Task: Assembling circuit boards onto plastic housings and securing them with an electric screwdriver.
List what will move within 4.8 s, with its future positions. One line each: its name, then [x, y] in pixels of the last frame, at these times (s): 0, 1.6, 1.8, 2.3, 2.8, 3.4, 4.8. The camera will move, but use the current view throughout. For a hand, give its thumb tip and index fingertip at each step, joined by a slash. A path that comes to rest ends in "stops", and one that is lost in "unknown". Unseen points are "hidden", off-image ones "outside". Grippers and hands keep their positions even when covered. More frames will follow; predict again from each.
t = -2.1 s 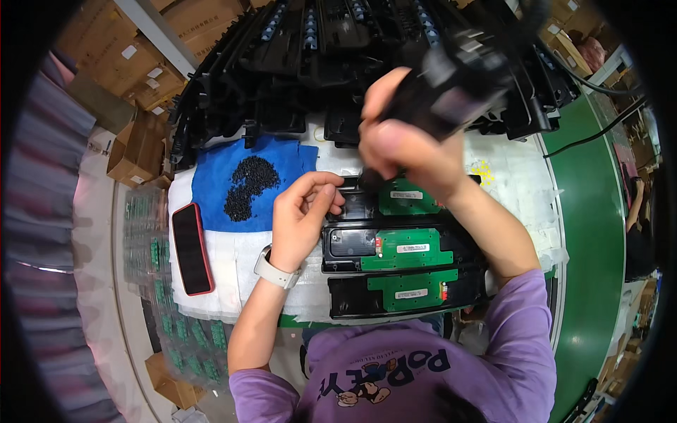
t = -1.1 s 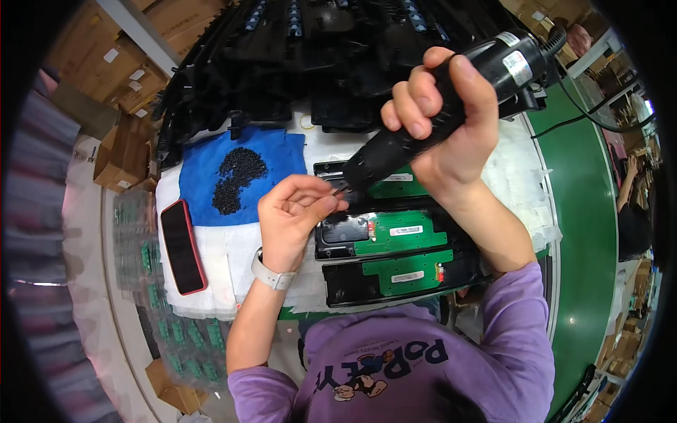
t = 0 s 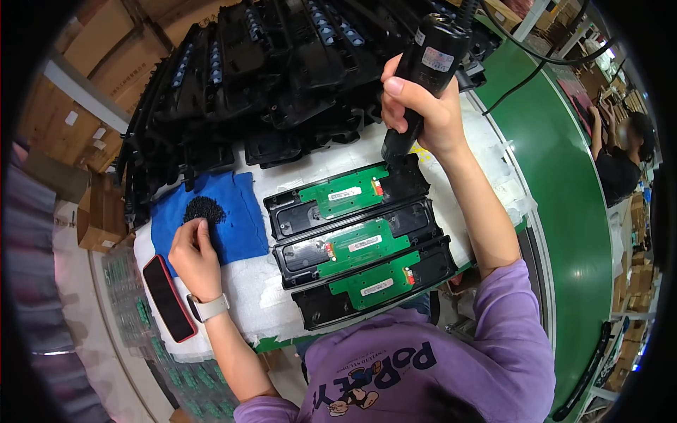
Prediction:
black electric screwdriver: [421, 85] [484, 139] [481, 142] [455, 141] [422, 145] [478, 126] [443, 134]
left hand: [201, 222]/[200, 223] [333, 231]/[336, 233] [336, 236]/[335, 233] [331, 243]/[324, 238] [326, 250]/[318, 253] [289, 215]/[296, 212] [296, 217]/[297, 210]
right hand: [390, 84]/[388, 84] [503, 113]/[465, 100] [487, 120]/[448, 109] [419, 141]/[411, 135] [395, 124]/[386, 134] [434, 139]/[431, 137] [392, 153]/[389, 129]

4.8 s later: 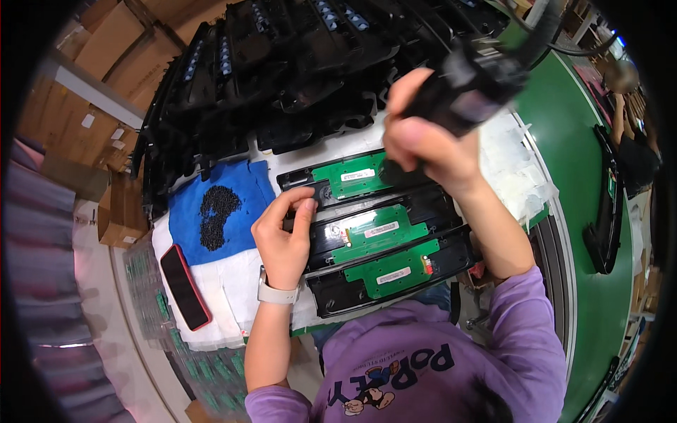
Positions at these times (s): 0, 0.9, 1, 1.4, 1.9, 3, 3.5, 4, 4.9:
black electric screwdriver: [450, 106] [454, 140] [454, 140] [466, 118] [445, 129] [447, 143] [467, 141] [471, 164] [438, 142]
left hand: [309, 202]/[311, 195] [350, 234]/[345, 222] [350, 232]/[348, 223] [366, 250]/[359, 210] [359, 245]/[357, 226] [209, 213]/[206, 218] [304, 209]/[311, 206] [342, 223]/[350, 219] [330, 221]/[334, 215]
right hand: [397, 126]/[394, 104] [473, 93]/[443, 97] [476, 93]/[444, 98] [424, 143]/[406, 129] [383, 193]/[393, 164] [467, 151]/[434, 128] [517, 130]/[462, 107] [556, 141]/[497, 105] [460, 139]/[410, 120]

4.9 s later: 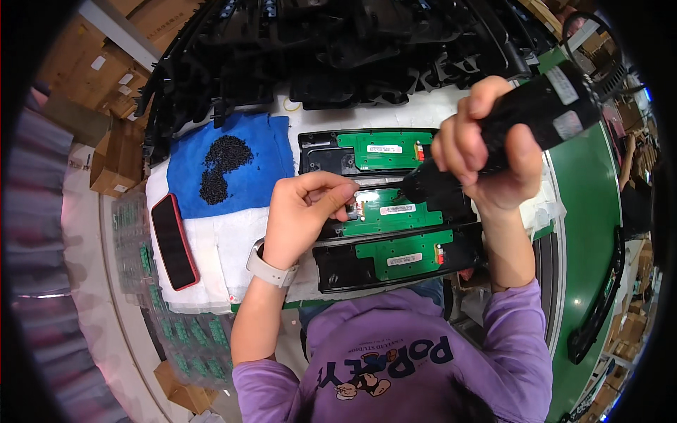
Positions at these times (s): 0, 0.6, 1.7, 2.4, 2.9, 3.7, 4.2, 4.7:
black electric screwdriver: [502, 132] [493, 124] [502, 143] [498, 146] [515, 143] [525, 150] [514, 163] [517, 174]
left hand: [351, 192]/[355, 187] [355, 189]/[362, 179] [365, 200]/[368, 187] [370, 209]/[369, 178] [355, 192]/[359, 187] [358, 193]/[360, 184] [372, 211]/[371, 195] [371, 218]/[375, 199]
right hand: [525, 135]/[478, 104] [438, 151]/[430, 124] [573, 133]/[527, 96] [567, 113]/[536, 85] [470, 187]/[456, 152] [494, 192]/[478, 148] [592, 162]/[550, 121] [588, 178]/[546, 132]

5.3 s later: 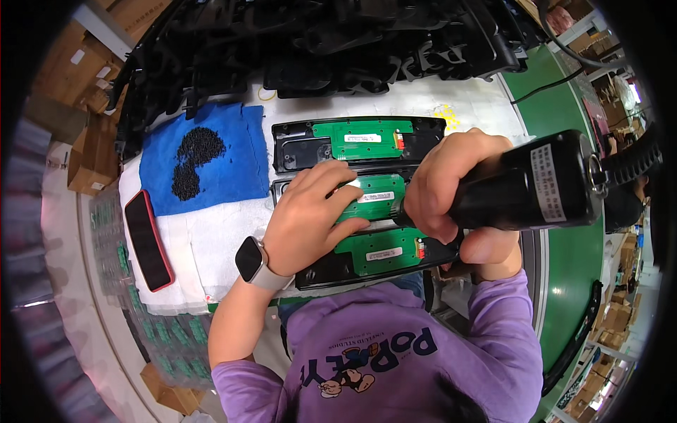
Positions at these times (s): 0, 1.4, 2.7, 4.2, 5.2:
black electric screwdriver: [508, 190] [545, 198] [519, 163] [442, 107] [473, 127]
left hand: [359, 222]/[360, 194] [198, 142]/[194, 143] [345, 186]/[353, 182] [329, 172]/[330, 176] [331, 178]/[333, 183]
right hand: [477, 278]/[445, 199] [541, 274]/[519, 216] [594, 183]/[552, 115] [369, 131]/[366, 104] [550, 101]/[513, 65]

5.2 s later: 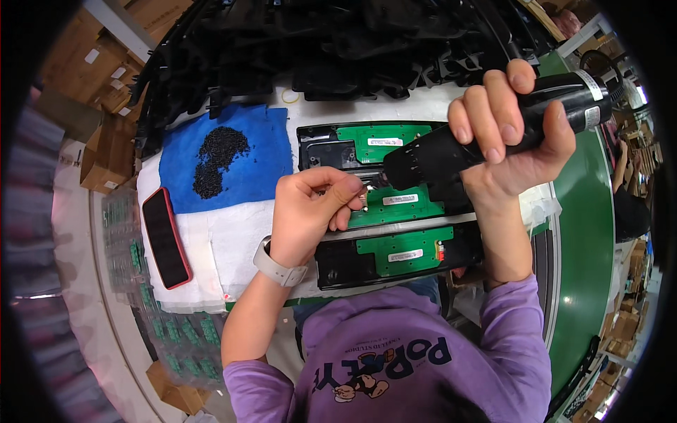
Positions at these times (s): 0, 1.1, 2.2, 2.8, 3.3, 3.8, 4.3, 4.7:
black electric screwdriver: [495, 132] [495, 144] [495, 132] [488, 131] [513, 151] [492, 227] [497, 206] [485, 233]
left hand: [357, 180]/[359, 185] [356, 175]/[360, 172] [362, 190]/[366, 186] [365, 202]/[367, 191] [336, 164]/[345, 161] [334, 159]/[347, 161] [339, 164]/[348, 164] [345, 159]/[356, 169]
right hand: [562, 108]/[530, 76] [440, 192]/[427, 151] [560, 101]/[531, 77] [529, 83]/[501, 71] [503, 183]/[475, 156] [420, 295]/[428, 239] [439, 278]/[434, 221] [417, 280]/[422, 248]

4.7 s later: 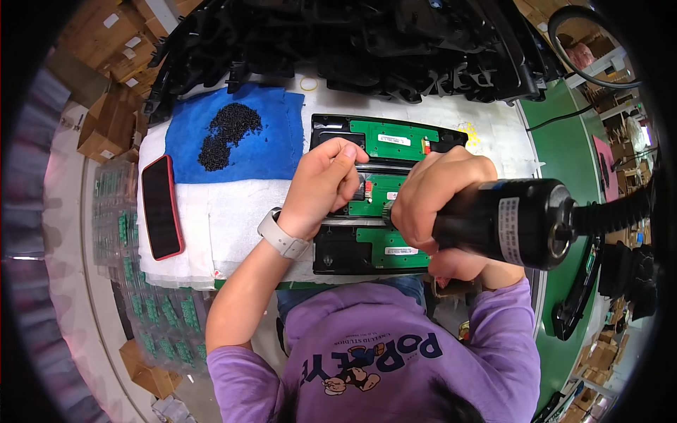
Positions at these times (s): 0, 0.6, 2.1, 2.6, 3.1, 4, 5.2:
black electric screwdriver: [489, 222] [529, 163] [541, 157] [556, 190] [549, 196] [531, 178] [423, 169]
left hand: [357, 148]/[364, 160] [360, 159]/[360, 154] [351, 159]/[357, 158] [362, 171]/[365, 164] [364, 168]/[371, 167] [380, 196]/[386, 186] [310, 131]/[322, 133]
right hand: [423, 262]/[430, 231] [591, 180]/[564, 136] [578, 166]/[541, 127] [546, 203]/[530, 170] [508, 211]/[507, 186] [592, 191]/[568, 142] [340, 216]/[350, 164]

